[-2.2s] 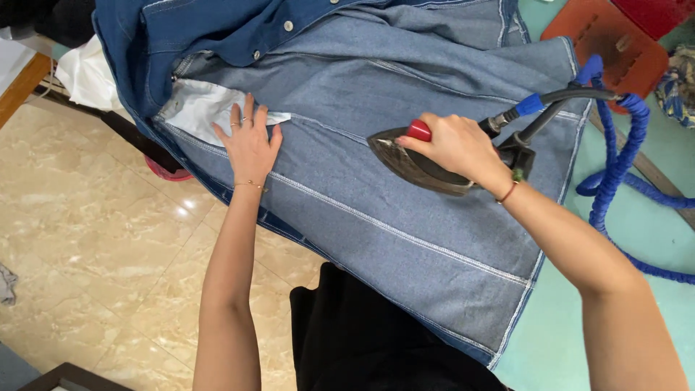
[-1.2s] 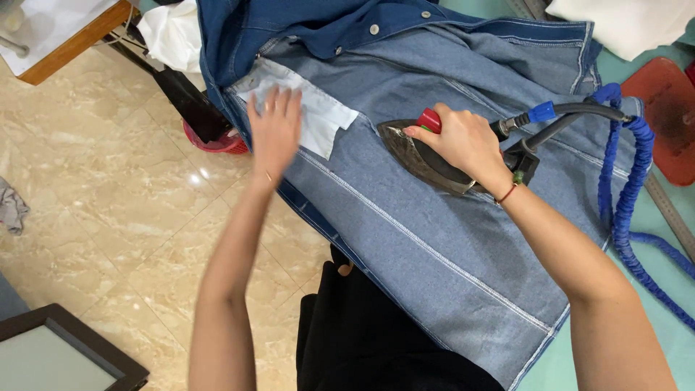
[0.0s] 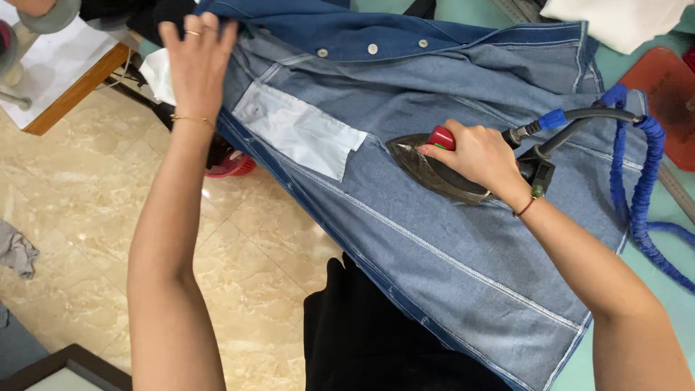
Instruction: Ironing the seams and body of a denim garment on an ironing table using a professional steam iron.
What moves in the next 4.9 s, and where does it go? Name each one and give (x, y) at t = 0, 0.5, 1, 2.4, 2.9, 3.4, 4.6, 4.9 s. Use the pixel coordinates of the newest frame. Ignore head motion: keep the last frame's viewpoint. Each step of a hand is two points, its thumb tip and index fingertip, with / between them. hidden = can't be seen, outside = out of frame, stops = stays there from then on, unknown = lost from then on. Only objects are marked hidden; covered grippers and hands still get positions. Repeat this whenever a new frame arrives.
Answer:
steam iron with red handle and blue hose: (462, 165) (463, 161) (468, 158) (565, 212) (556, 207) (552, 195) (555, 203) (558, 220)
blue denim garment with buttons: (418, 168) (460, 168) stops
left hand: (214, 48)/(223, 26) (327, 118)/(337, 100) (330, 122)/(324, 105) (488, 296)/(480, 262) (507, 305)/(493, 270) (447, 274)/(434, 250) outside/(61, 333) (216, 317)/(234, 281)
right hand: (419, 152)/(447, 139) (421, 151)/(447, 140) (423, 145)/(452, 136) (523, 207)/(527, 186) (518, 191)/(523, 173) (521, 180)/(526, 164) (537, 183)/(566, 180) (537, 199)/(565, 193)

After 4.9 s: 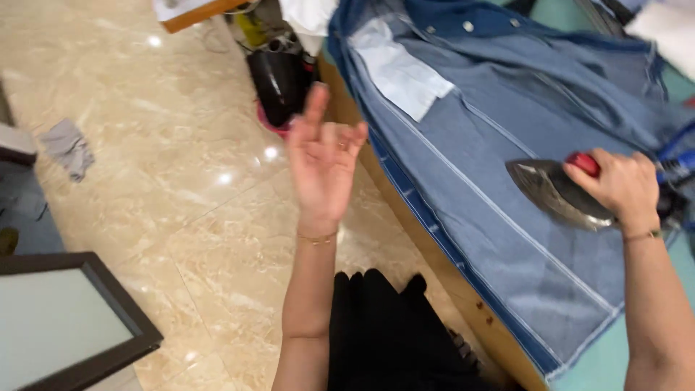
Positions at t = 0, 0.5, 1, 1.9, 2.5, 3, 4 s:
steam iron with red handle and blue hose: (581, 192) (572, 183) (556, 160) (482, 139) (478, 141) (512, 184) (500, 161)
left hand: (299, 124)/(324, 95) (492, 224)/(491, 196) (499, 215)/(492, 195) (456, 219)/(451, 195) (458, 227)/(451, 197) (451, 232)/(444, 201) (444, 228)/(438, 198)
right hand: (567, 168)/(593, 169) (550, 152)/(572, 153) (517, 138)/(547, 136) (446, 103)/(474, 104) (448, 108)/(471, 101) (491, 151)/(507, 148) (479, 127)/(499, 123)

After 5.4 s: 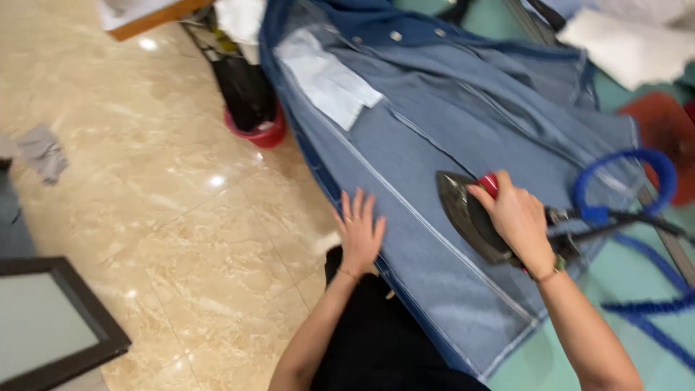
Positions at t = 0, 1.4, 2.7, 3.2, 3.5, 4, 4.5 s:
steam iron with red handle and blue hose: (494, 219) (459, 210) (430, 160) (426, 154) (423, 154) (470, 193) (533, 318)
left hand: (381, 219)/(371, 195) (364, 127)/(373, 115) (354, 100)/(352, 73) (347, 122)/(359, 103) (349, 138)/(361, 128) (344, 127)/(355, 119) (345, 120)/(354, 117)
right hand: (469, 188)/(494, 182) (447, 181)/(473, 179) (401, 133)/(429, 136) (399, 123)/(426, 126) (397, 125)/(426, 130) (449, 158)/(476, 165) (540, 279)/(562, 294)

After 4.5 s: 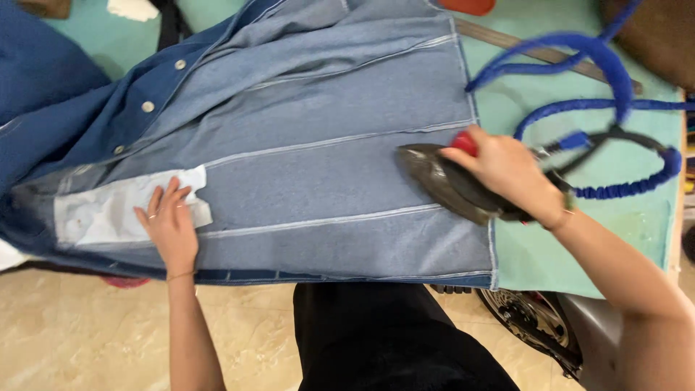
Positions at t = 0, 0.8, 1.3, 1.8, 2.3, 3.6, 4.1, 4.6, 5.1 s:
steam iron with red handle and blue hose: (472, 182) (522, 167) (495, 148) (482, 141) (429, 136) (560, 149) (524, 119) (469, 120) (421, 123)
left hand: (184, 204)/(189, 192) (353, 181)/(334, 157) (324, 180)/(297, 159) (314, 178)/(291, 159) (370, 191)/(346, 167) (449, 237)/(434, 204) (448, 236)/(434, 204) (442, 233)/(436, 206) (443, 233)/(438, 211)
right hand: (447, 153)/(471, 143) (495, 150)/(519, 138) (464, 145)/(490, 127) (445, 143)/(471, 123) (387, 140)/(408, 114) (536, 118)/(561, 113) (495, 105)/(513, 93) (431, 116)/(451, 96) (382, 120)/(400, 98)

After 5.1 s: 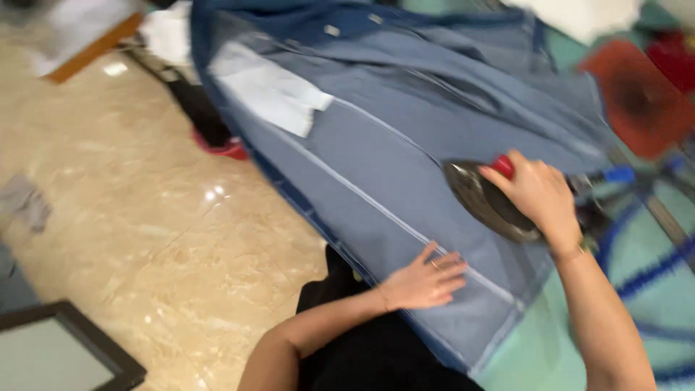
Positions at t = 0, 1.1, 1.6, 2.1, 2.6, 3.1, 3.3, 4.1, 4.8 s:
steam iron with red handle and blue hose: (510, 201) (488, 183) (471, 177) (453, 177) (442, 168) (395, 145) (392, 137) (462, 180) (497, 197)
left hand: (449, 300)/(460, 281) (427, 281)/(429, 256) (411, 279)/(412, 249) (340, 127)/(352, 102) (332, 142)/(339, 127) (326, 139)/(327, 118) (334, 149)/(330, 131) (360, 195)/(356, 175) (358, 191)/(356, 171)
right hand: (482, 172)/(510, 169) (467, 158)/(494, 154) (445, 150)/(476, 147) (420, 150)/(449, 146) (410, 139)/(441, 136) (358, 113)/(389, 109) (356, 107)/(388, 102) (427, 150)/(456, 144) (470, 166)/(497, 164)

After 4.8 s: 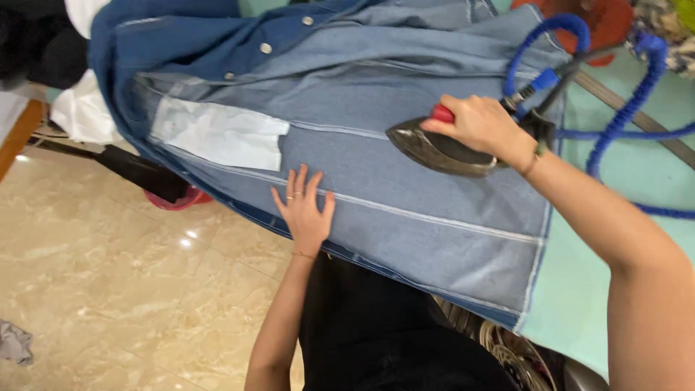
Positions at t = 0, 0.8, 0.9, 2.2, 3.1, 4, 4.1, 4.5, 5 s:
steam iron with red handle and blue hose: (462, 143) (549, 149) (549, 153) (652, 229) stops
blue denim garment with buttons: (331, 125) (331, 125) (331, 125) (331, 125) (340, 132) (366, 114) (363, 111) (367, 116) (371, 131)
left hand: (330, 193)/(319, 174) (466, 237)/(445, 211) (467, 232)/(443, 205) (319, 214)/(286, 217) (236, 187)/(228, 173) (290, 140)/(280, 114) (287, 118)/(287, 83) (271, 45)/(274, 36) (292, 26)/(299, 5)
right hand: (425, 126)/(449, 113) (514, 141)/(530, 127) (516, 134)/(529, 127) (564, 255)/(580, 235) (545, 293)/(550, 298) (509, 140)/(522, 125) (512, 98)/(526, 83) (535, 81)/(551, 79) (581, 88)/(595, 81)

